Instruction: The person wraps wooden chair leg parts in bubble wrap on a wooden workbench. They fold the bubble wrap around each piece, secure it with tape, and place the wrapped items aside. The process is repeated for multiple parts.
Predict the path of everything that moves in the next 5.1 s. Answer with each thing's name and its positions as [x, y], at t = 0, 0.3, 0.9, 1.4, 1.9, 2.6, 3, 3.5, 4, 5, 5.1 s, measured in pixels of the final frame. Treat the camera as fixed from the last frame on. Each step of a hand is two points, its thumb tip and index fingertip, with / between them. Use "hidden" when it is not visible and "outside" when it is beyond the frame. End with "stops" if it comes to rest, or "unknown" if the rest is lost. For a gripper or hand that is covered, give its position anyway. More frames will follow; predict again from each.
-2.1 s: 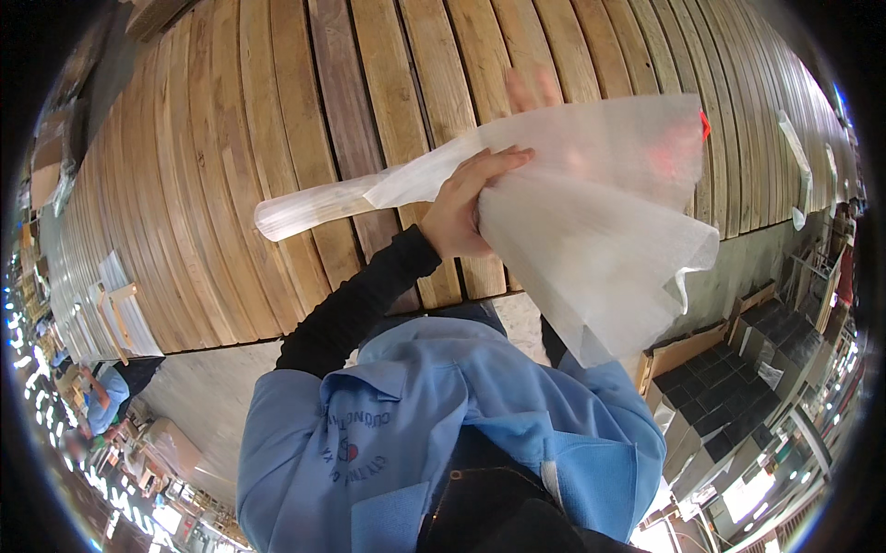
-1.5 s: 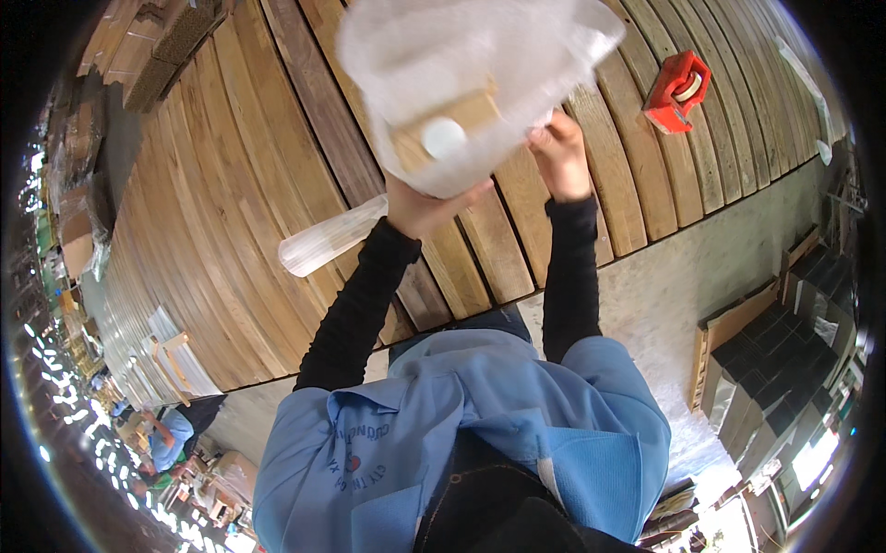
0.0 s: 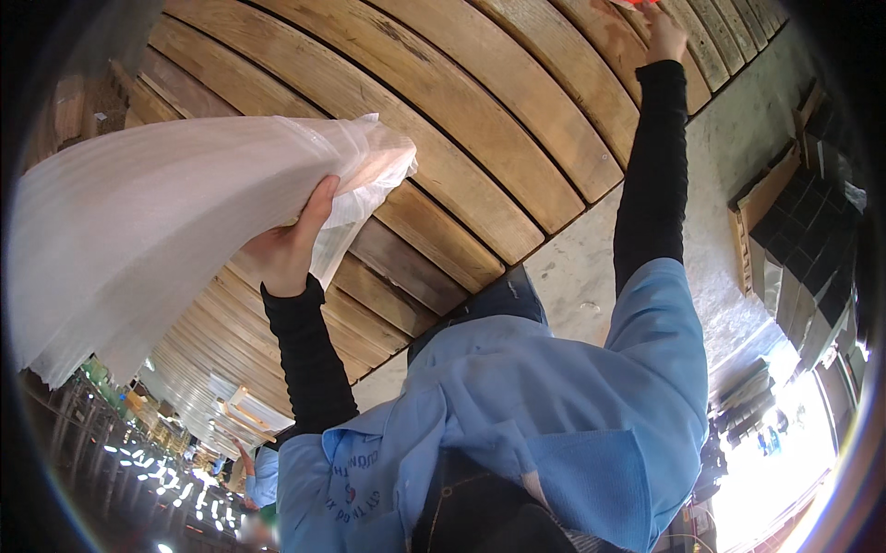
foam-wrapped chair leg bundle: [284, 173] [280, 157] [272, 135] [327, 391] [383, 325] [355, 289] [355, 268] [333, 306] [338, 293] [351, 271] [358, 269]
left hand: [326, 184]/[274, 151] [329, 174]/[277, 144] [319, 150]/[267, 122] [162, 458]/[155, 455] [260, 328]/[261, 301] [261, 325]/[272, 290] [262, 317]/[279, 287] [325, 302]/[321, 272] [338, 280]/[333, 253] [345, 297]/[343, 236] [347, 295]/[347, 231]
right hand: outside [588, 20]/[582, 17] [363, 180]/[403, 189] [438, 274]/[316, 270] [364, 291]/[355, 301] [334, 266]/[331, 261] [345, 234]/[336, 226] [330, 277]/[325, 266] [333, 266]/[331, 260] [357, 251]/[367, 198] [361, 242]/[371, 193]

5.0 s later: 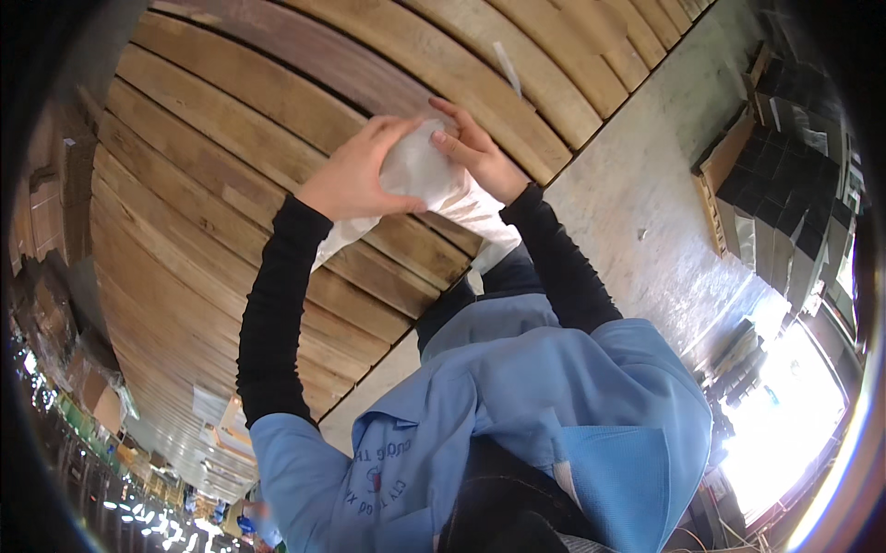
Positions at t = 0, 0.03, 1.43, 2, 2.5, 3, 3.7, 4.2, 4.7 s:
foam-wrapped chair leg bundle: [419, 166] [426, 165] [423, 136] [420, 132] [425, 126] [425, 123] [381, 133] [377, 157] [377, 157]
red tape dispenser: hidden hidden outside [594, 29] [594, 29] [594, 29] [609, 15] [591, 33] [251, 295]
left hand: [417, 189]/[419, 123] [417, 190]/[421, 120] [427, 109]/[409, 96] [410, 98]/[409, 89] [415, 108]/[413, 94] [423, 111]/[421, 97] [457, 113]/[438, 84] [479, 409]/[480, 406] [398, 371]/[390, 369]
right hand: [432, 138]/[429, 103] [436, 130]/[431, 101] outside [591, 47]/[579, 46] [449, 70]/[445, 83] [401, 90]/[432, 108] [561, 15]/[577, 36] [608, 89]/[611, 96] [259, 352]/[252, 329]

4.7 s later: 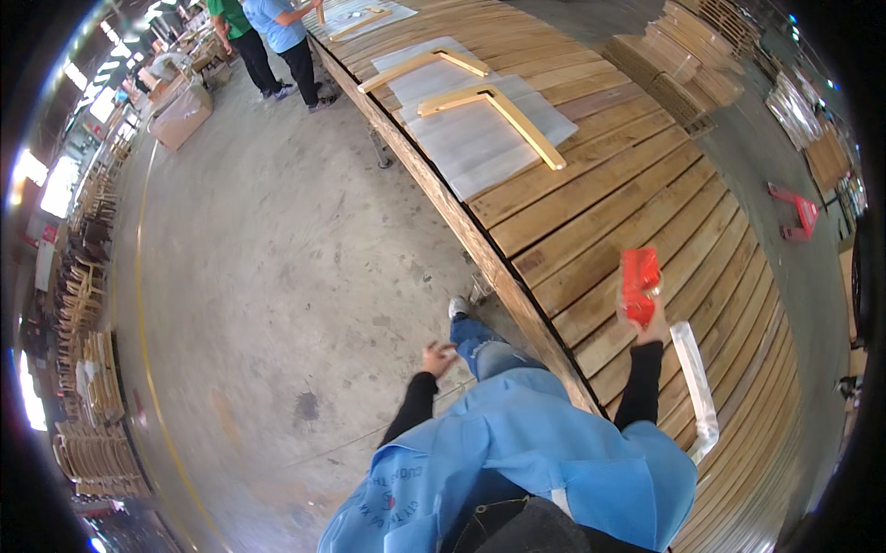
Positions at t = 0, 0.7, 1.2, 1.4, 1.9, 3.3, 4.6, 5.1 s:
red tape dispenser: [640, 286] [529, 80] [566, 159] [576, 184] stops
L-shaped wooden chair leg: [426, 58] [426, 58] [443, 53] [444, 61] [485, 51] [515, 59] stops
L-shaped wooden chair leg: [491, 94] [491, 94] [491, 94] [491, 94] [491, 94] [490, 94] [471, 85] [483, 110]
white foam wrap sheet: [422, 72] [422, 72] [422, 72] [422, 72] [422, 72] [436, 72] [432, 74] [460, 78]
left hand: [459, 359]/[455, 347] [351, 265]/[351, 260] [381, 89]/[377, 80] [401, 87]/[393, 78] [427, 49]/[426, 59] [455, 95]/[465, 91] [454, 106]/[471, 97] [489, 108]/[507, 97]
right hand: [654, 298]/[653, 294] outside outside [475, 75]/[468, 85] [468, 52]/[488, 53] [502, 132]/[525, 127] [416, 113]/[422, 131] [430, 130]/[438, 149]

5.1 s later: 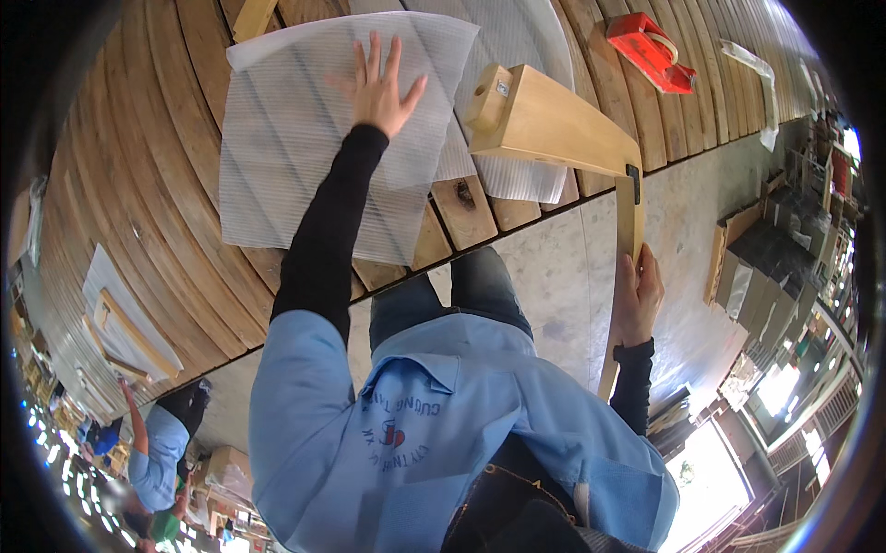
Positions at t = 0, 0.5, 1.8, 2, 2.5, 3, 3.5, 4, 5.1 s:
L-shaped wooden chair leg: [626, 163] [611, 122] [485, 167] [467, 178] [467, 168] [461, 163] [469, 170] [479, 173] [476, 169]
white foam wrap sheet: [339, 138] [365, 181] [360, 204] [354, 208] [362, 208] [357, 224] [360, 227] [357, 231] [383, 252]
white foam wrap sheet: [515, 69] [515, 69] [515, 69] [515, 69] [515, 69] [515, 69] [515, 69] [515, 69] [536, 109]
left hand: [430, 87]/[409, 45] [443, 227]/[413, 198] [421, 246]/[375, 210] [420, 253]/[375, 213] [392, 119]/[394, 93] [375, 178]/[383, 173] [378, 197]/[380, 188] [417, 215]/[421, 186] [429, 219]/[437, 179]
right hand: [628, 258]/[639, 245] [626, 208]/[630, 199] [522, 71]/[499, 87] [489, 76]/[475, 96] [457, 96]/[472, 69] [462, 155]/[455, 142] [477, 191]/[462, 168] [477, 209]/[461, 201] [552, 159]/[561, 129]

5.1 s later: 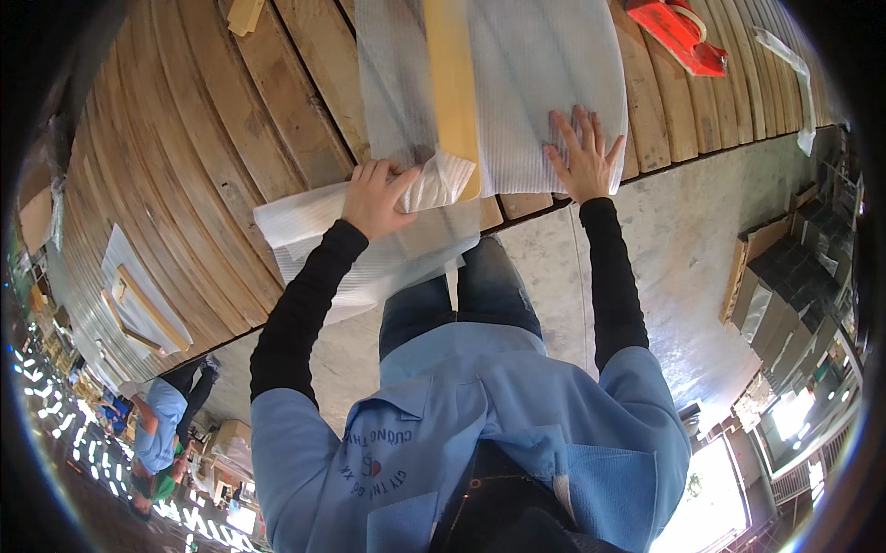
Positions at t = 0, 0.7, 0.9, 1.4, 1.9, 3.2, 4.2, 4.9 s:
L-shaped wooden chair leg: [458, 159] [463, 95] [461, 173] [462, 167] [462, 164] [449, 178] [441, 166] [462, 159]
white foam wrap sheet: [367, 242] [353, 232] [349, 233] [344, 233] [329, 226] [339, 229] [325, 227] [327, 220]
white foam wrap sheet: [523, 94] [477, 98] [458, 101] [467, 101] [488, 45] [527, 78] [509, 99] [498, 31]
left hand: [411, 211]/[417, 170] [400, 203]/[407, 166] [392, 204]/[397, 164] [401, 205]/[393, 162] [415, 177]/[414, 170] [437, 192]/[439, 181] [445, 195]/[439, 199] [451, 187]/[455, 181]
right hand: [546, 148]/[555, 116] [375, 113]/[396, 110] [413, 122]/[430, 121] [446, 139]/[459, 135] [423, 3]/outside [462, 172]/[444, 164] [472, 181]/[457, 177] [474, 77]/[451, 55]

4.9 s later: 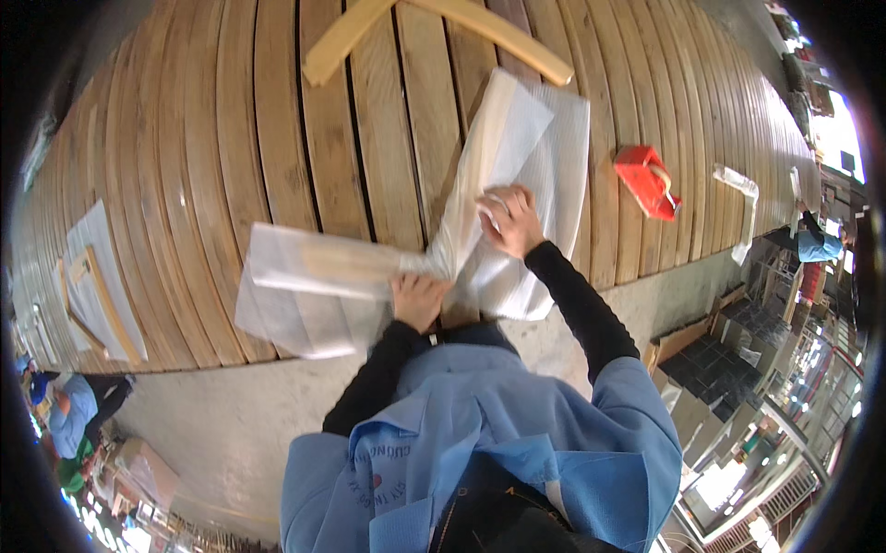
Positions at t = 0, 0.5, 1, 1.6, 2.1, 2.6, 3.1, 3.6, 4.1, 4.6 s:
L-shaped wooden chair leg: [415, 4] [436, 9] [351, 332] [416, 287] [412, 286] [469, 295] [458, 276] [458, 275] [457, 272] [452, 277]
L-shaped wooden chair leg: [443, 260] [387, 259] [387, 259] [387, 259] [387, 259] [387, 259] [387, 259] [387, 259] [387, 259] hidden
white foam wrap sheet: [523, 187] [506, 193] [506, 193] [506, 193] [506, 193] [516, 259] [501, 267] [502, 269] [503, 264] [491, 260]
left hand: [443, 290]/[446, 286] [444, 299]/[451, 291] [446, 300]/[451, 274] [456, 316]/[449, 279] [446, 326]/[446, 289] [429, 289]/[436, 262] [413, 275]/[423, 242] [414, 277]/[424, 243] [414, 278]/[420, 240] [411, 285]/[422, 248]
right hand: [488, 210]/[481, 192] [477, 34]/[506, 26] [548, 268]/[534, 251] [493, 199]/[465, 167] [419, 281]/[396, 235] [496, 252]/[507, 239] [428, 289]/[438, 284] [450, 276]/[459, 264] [449, 267]/[454, 246] [444, 280]/[443, 269]

